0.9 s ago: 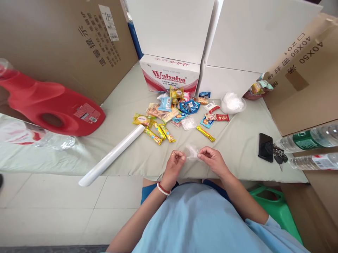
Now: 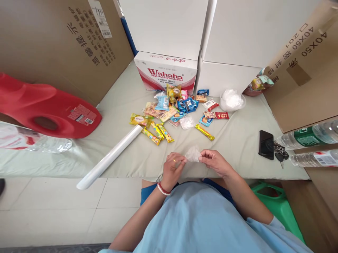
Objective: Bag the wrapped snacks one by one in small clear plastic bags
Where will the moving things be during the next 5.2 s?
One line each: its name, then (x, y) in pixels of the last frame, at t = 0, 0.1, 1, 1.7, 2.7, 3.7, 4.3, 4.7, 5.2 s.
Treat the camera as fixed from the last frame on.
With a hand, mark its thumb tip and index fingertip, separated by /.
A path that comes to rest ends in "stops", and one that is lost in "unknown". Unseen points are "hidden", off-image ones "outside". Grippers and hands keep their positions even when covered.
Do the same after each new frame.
clear plastic sheet: (193, 155) (189, 153) (192, 156) (189, 156) (193, 157) (183, 163) (192, 160) (183, 166) (177, 165)
left hand: (187, 161)/(185, 161) (177, 154)/(176, 156) (173, 148)/(172, 154) (179, 156)/(177, 159) (165, 150)/(162, 156) (148, 177)/(138, 183) (175, 158)/(171, 159) (159, 164)/(156, 167) (151, 162)/(148, 165)
right hand: (199, 157)/(201, 159) (204, 156)/(206, 159) (199, 162)/(191, 164) (213, 150)/(210, 146) (222, 153)/(223, 156) (204, 157)/(205, 158) (210, 150)/(213, 151) (210, 166)/(210, 156) (195, 136)/(198, 140)

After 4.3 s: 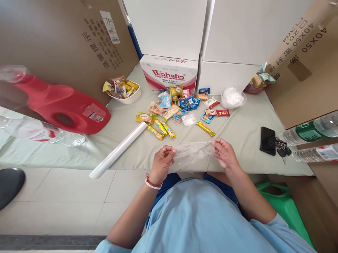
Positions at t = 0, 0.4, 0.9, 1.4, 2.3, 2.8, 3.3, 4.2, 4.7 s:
clear plastic sheet: (193, 153) (185, 160) (179, 159) (189, 151) (192, 151) (192, 151) (191, 152) (184, 161) (187, 164)
blue snack packets: (189, 103) (189, 103) (189, 103) (189, 103) (186, 102) (184, 104) (186, 118) (191, 147) (188, 148)
left hand: (177, 150)/(173, 152) (162, 157)/(159, 161) (155, 155)/(153, 158) (177, 146)/(180, 142) stops
right hand: (211, 144)/(213, 145) (210, 160)/(211, 151) (196, 131)/(200, 136) (199, 134)/(202, 136) (188, 105)/(191, 102) (188, 109)/(186, 104) unknown

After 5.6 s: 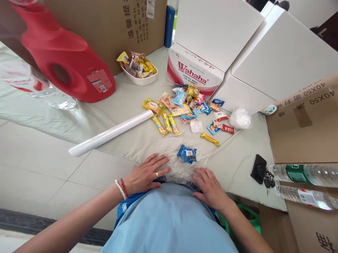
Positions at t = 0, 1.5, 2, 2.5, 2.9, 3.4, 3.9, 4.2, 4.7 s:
clear plastic sheet: (181, 170) (183, 151) (199, 156) (199, 154) (178, 142) (175, 146) (197, 152) (195, 156) (188, 149)
left hand: (163, 180)/(171, 170) (173, 136)/(171, 133) (189, 154)/(193, 151) (187, 155)/(191, 151) (185, 155)/(186, 157) (163, 132)/(160, 129) (190, 149)/(190, 151) (189, 162)/(195, 156) (190, 166)/(195, 161)
right hand: (195, 188)/(192, 176) (202, 153)/(200, 155) (201, 146)/(201, 144) (190, 134)/(189, 135) (189, 149)/(187, 149) (182, 158)/(178, 161) (184, 159)/(177, 159) (201, 155)/(196, 152) (196, 150)/(193, 148)

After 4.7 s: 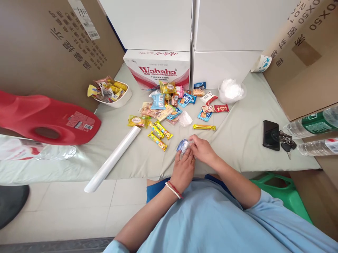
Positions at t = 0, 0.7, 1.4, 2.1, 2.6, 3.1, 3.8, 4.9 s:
clear plastic sheet: (184, 147) (190, 147) (254, 101) hidden hidden hidden hidden hidden
blue snack packets: (183, 146) (190, 147) (254, 101) (250, 72) (247, 77) stops
clear plastic sheet: hidden hidden hidden hidden (231, 87) (194, 158) (176, 171) (188, 154)
left hand: (191, 162)/(196, 155) (194, 156)/(198, 154) (173, 160)/(176, 156) unknown
right hand: (192, 144)/(188, 143) (196, 146)/(191, 146) (259, 94)/(260, 96) (252, 67)/(247, 71) (240, 88)/(240, 89) (193, 150)/(194, 149) (206, 120)/(206, 120) (193, 151)/(188, 149)

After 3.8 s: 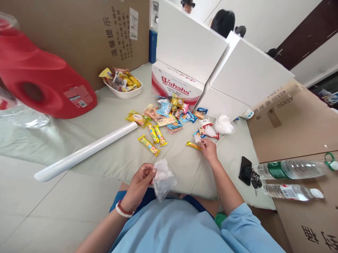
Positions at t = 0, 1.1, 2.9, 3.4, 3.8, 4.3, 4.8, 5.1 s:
clear plastic sheet: (163, 179) (180, 165) (196, 171) (196, 171) (204, 177) (196, 170) (186, 168) (185, 169)
white plastic bowl: (123, 86) (123, 86) (174, 103) (182, 87) (197, 152) (249, 155) (245, 125) (246, 127)
bunch of assorted wrapped snacks: (121, 79) (121, 79) (168, 95) (184, 115) stops
left hand: (156, 168)/(153, 170) (169, 163)/(166, 164) (165, 111)/(161, 110) (169, 91)/(164, 100) (182, 166)/(185, 166) (186, 178)/(192, 172) (177, 178)/(180, 170) (175, 172)/(178, 172)
right hand: (202, 140)/(200, 139) (184, 163)/(180, 160) (207, 177)/(205, 176) (209, 176)/(206, 177) (211, 168)/(216, 154) (243, 168)/(242, 168) (239, 125)/(233, 125) (197, 168)/(196, 164)

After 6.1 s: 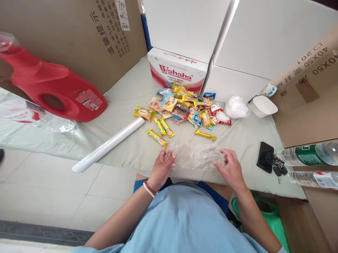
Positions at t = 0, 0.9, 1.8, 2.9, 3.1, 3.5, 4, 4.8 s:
clear plastic sheet: (195, 156) (192, 155) (190, 158) (192, 161) (195, 162) (194, 161) (194, 159) (191, 167)
long yellow-orange snack bar: (205, 135) (205, 135) (205, 135) (205, 135) (202, 134) (214, 138) (218, 130) (184, 135)
yellow cartoon snack bar: (167, 127) (167, 127) (167, 127) (167, 127) (167, 127) (167, 127) (167, 127) (183, 134)
yellow cartoon snack bar: (160, 126) (160, 126) (160, 126) (160, 126) (160, 126) (160, 126) (160, 126) (180, 136)
left hand: (177, 155)/(171, 153) (160, 143)/(170, 146) (176, 158)/(171, 160) (172, 161)/(175, 155) (176, 165)/(181, 157) stops
right hand: (212, 161)/(216, 150) (181, 158)/(182, 159) (189, 157)/(191, 159) (216, 137)/(213, 133) (205, 139)/(205, 136) (213, 132)/(214, 132) (210, 125)/(215, 126) (184, 144)/(184, 136)

